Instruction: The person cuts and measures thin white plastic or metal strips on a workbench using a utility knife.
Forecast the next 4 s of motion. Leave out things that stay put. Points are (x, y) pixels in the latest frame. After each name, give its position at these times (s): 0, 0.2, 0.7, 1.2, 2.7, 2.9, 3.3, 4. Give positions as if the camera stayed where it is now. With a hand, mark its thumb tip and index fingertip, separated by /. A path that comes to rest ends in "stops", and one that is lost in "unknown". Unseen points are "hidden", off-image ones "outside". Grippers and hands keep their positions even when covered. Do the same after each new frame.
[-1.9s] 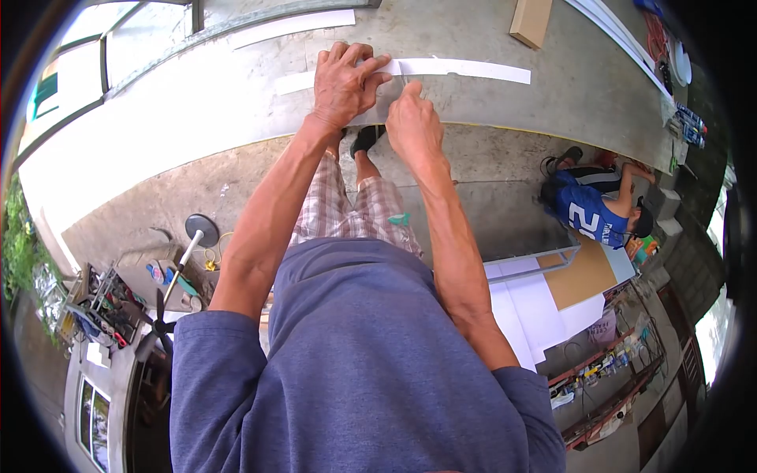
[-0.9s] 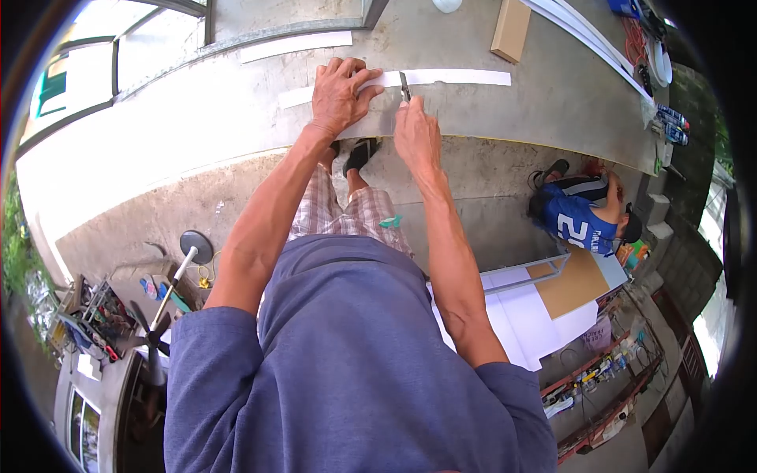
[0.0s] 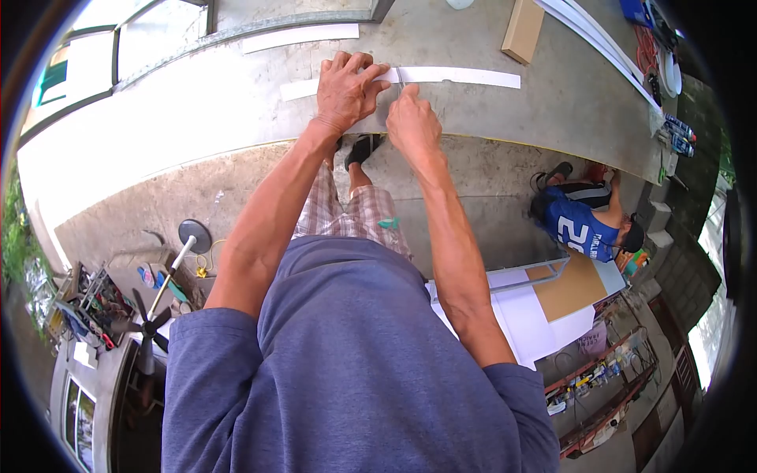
utility knife: (401, 82) (402, 90) (405, 96) (415, 99) (406, 83) (405, 88) (407, 95) (453, 81)
notched white strip: (460, 74) (460, 74) (460, 74) (460, 74) (460, 74) (460, 74) (460, 74) (480, 86)
right hand: (395, 101)/(407, 102) (395, 105)/(406, 106) (399, 119)/(410, 119) (411, 113)/(419, 119) (400, 102)/(412, 102) (399, 108)/(411, 108) (401, 120)/(411, 121) (434, 85)/(440, 95)

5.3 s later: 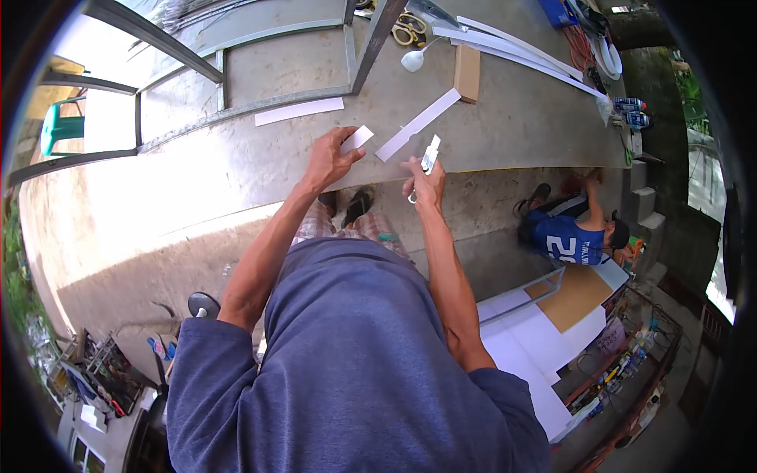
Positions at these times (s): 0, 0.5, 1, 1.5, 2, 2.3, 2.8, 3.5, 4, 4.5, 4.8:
utility knife: (429, 157) (467, 148) (498, 121) (510, 129) stops
short white strip: (344, 147) (358, 158) (349, 162) (344, 152) (347, 141) (347, 143) (347, 142) (338, 167) (369, 168) (391, 138) (374, 146)
long white strip: (523, 43) (523, 43) (523, 43) (523, 43) (526, 46) (528, 48) (539, 44) (469, 143) (437, 148) stops
left hand: (361, 148)/(356, 129) (394, 159)/(389, 139) (370, 154)/(375, 133) (355, 146)/(361, 125) (358, 140)/(357, 122) (361, 138)/(358, 120) (362, 134)/(354, 117) (379, 159)/(362, 130) (394, 170)/(395, 130) (296, 158)/(282, 144) (323, 152)/(313, 147)
right hand: (411, 156)/(415, 161) (455, 147)/(456, 152) (498, 128)/(504, 122) (518, 95)/(522, 88) (515, 47)/(509, 37) (518, 45)/(512, 39) (535, 46)/(524, 37) (429, 152)/(420, 134) (408, 174)/(404, 154) (425, 153)/(428, 137) (412, 153)/(413, 138)

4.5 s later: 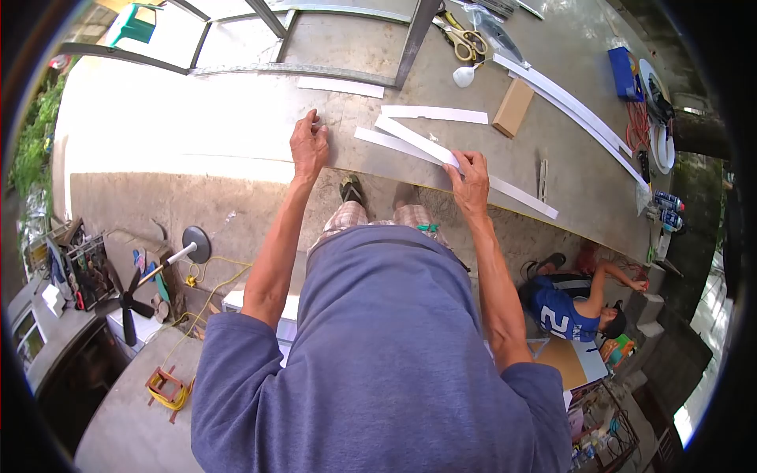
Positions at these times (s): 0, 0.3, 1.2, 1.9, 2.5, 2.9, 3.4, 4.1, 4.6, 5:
utility knife: (543, 179) (543, 179) (543, 179) (543, 179) (543, 179) (543, 179) (543, 179) (543, 175) (516, 172) (444, 176)
short white strip: (419, 141) (400, 143) (402, 147) (403, 146) (401, 146) (402, 145) (410, 147) (404, 146) stops
long white strip: (459, 167) (460, 168) (468, 172) stops
left hand: (323, 129)/(315, 111) (350, 132)/(344, 124) (361, 135)/(354, 132) (362, 133)/(353, 132) (364, 136)/(357, 130) (363, 136)/(355, 130) (406, 157)/(419, 139) (428, 161)/(438, 152) stops
right hand: (446, 167)/(454, 152) (434, 163)/(440, 148) (435, 169)/(440, 154) (437, 167)/(440, 158) (435, 167)/(440, 156) (436, 166)/(441, 158) (435, 166)/(439, 159) (541, 181)/(552, 177) (518, 183)/(512, 180) (441, 185)/(440, 195)

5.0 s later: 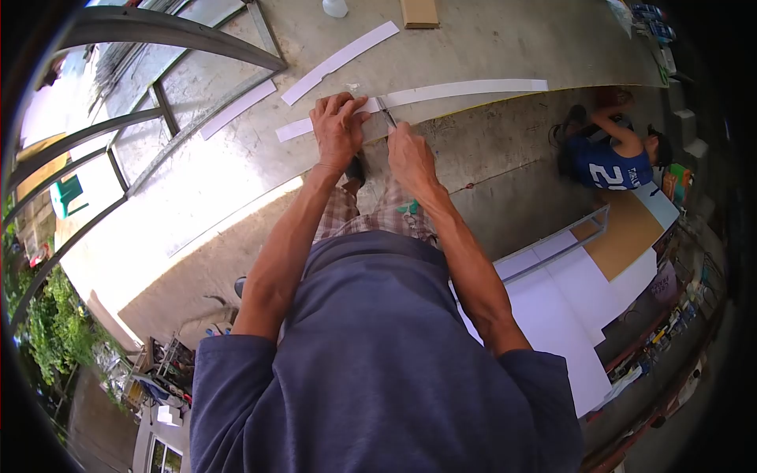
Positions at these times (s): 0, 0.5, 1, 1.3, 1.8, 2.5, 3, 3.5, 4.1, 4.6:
utility knife: (389, 117) (385, 118) (385, 115) (384, 115) (384, 115) (438, 81) (447, 41) (450, 34) stops
short white strip: (326, 119) (325, 120) (325, 120) (325, 120) (323, 119) (304, 93) (284, 110) (276, 111) (310, 98) (315, 87)
notched white strip: (338, 60) (338, 60) (338, 60) (338, 60) (338, 60) (338, 60) (336, 58) (361, 60) (416, 36) (426, 16)
left hand: (367, 114)/(365, 100) (367, 114)/(366, 99) (366, 115)/(366, 98) (366, 115)/(365, 99) (367, 115)/(366, 98) (343, 78)/(331, 60) (320, 86)/(311, 72) (308, 96)/(308, 81) (354, 77)/(345, 62) (354, 62)/(341, 48)
right hand: (390, 130)/(399, 138) (385, 135)/(396, 139) (380, 132)/(391, 136) (382, 134)/(394, 136) (382, 134)/(395, 136) (429, 97)/(438, 93) (421, 58)/(422, 36) (403, 54)/(397, 36) (468, 14)/(459, 13) outside

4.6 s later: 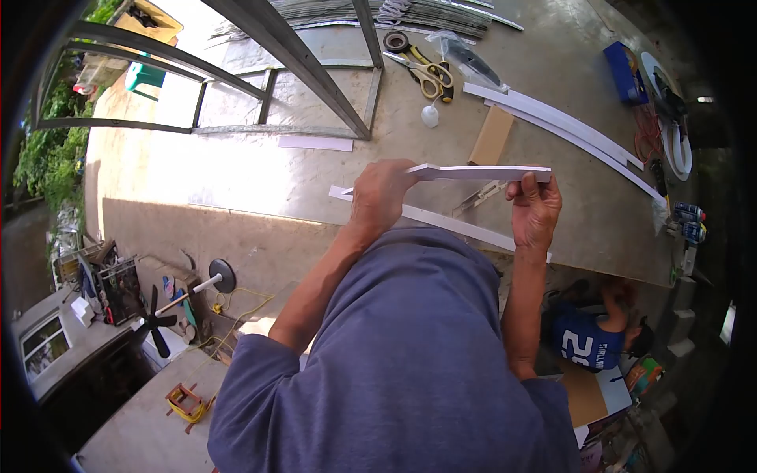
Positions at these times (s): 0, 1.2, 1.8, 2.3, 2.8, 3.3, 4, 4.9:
short white strip: (378, 182) (358, 206) (374, 194) (357, 195) (357, 193) (425, 161) (454, 144) (457, 184)
notched white strip: (479, 173) (553, 211) (553, 211) (553, 211) (554, 213) (555, 164) (468, 155) (473, 202)
long white strip: (440, 220) (449, 227) (464, 207) (458, 210) (456, 216) stops
left hand: (413, 181)/(411, 167) (383, 211)/(380, 200) (380, 192)/(391, 183) (381, 192)/(389, 183) (375, 194)/(379, 181) (437, 129)/(444, 125) (448, 125)/(464, 132) (455, 148)/(442, 127)
right hand: (532, 177)/(528, 169) (487, 238)/(490, 224) (504, 222)/(506, 222) (494, 224)/(499, 224) (533, 214)/(538, 208) (545, 176)/(550, 160) (460, 174)/(467, 145) (471, 181)/(450, 188)

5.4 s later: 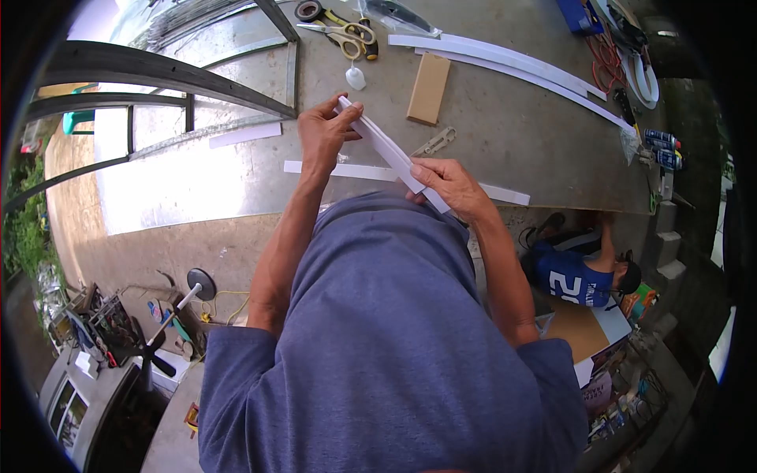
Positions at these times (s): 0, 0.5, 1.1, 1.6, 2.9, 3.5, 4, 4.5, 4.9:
short white strip: (381, 144) (374, 132) (370, 123) (359, 129) (257, 201) (272, 199) (265, 195) stops
notched white strip: (396, 161) (387, 144) (379, 130) (374, 140) (257, 216) (262, 218) (255, 212) (240, 218) (244, 216)
left hand: (360, 104)/(348, 93) (346, 99)/(336, 86) (335, 92)/(321, 74) (319, 103)/(307, 93) (274, 219)/(273, 199) (291, 213)/(291, 201) (284, 208)/(283, 195) (237, 200)/(226, 190) (236, 197)/(232, 195)
right hand: (413, 162)/(400, 172) (421, 172)/(411, 161) (421, 166)/(425, 146) (410, 167)/(418, 146) (294, 204)/(297, 198) (316, 202)/(316, 198) (307, 200)/(307, 184) (300, 208)/(293, 192) (301, 207)/(294, 192)

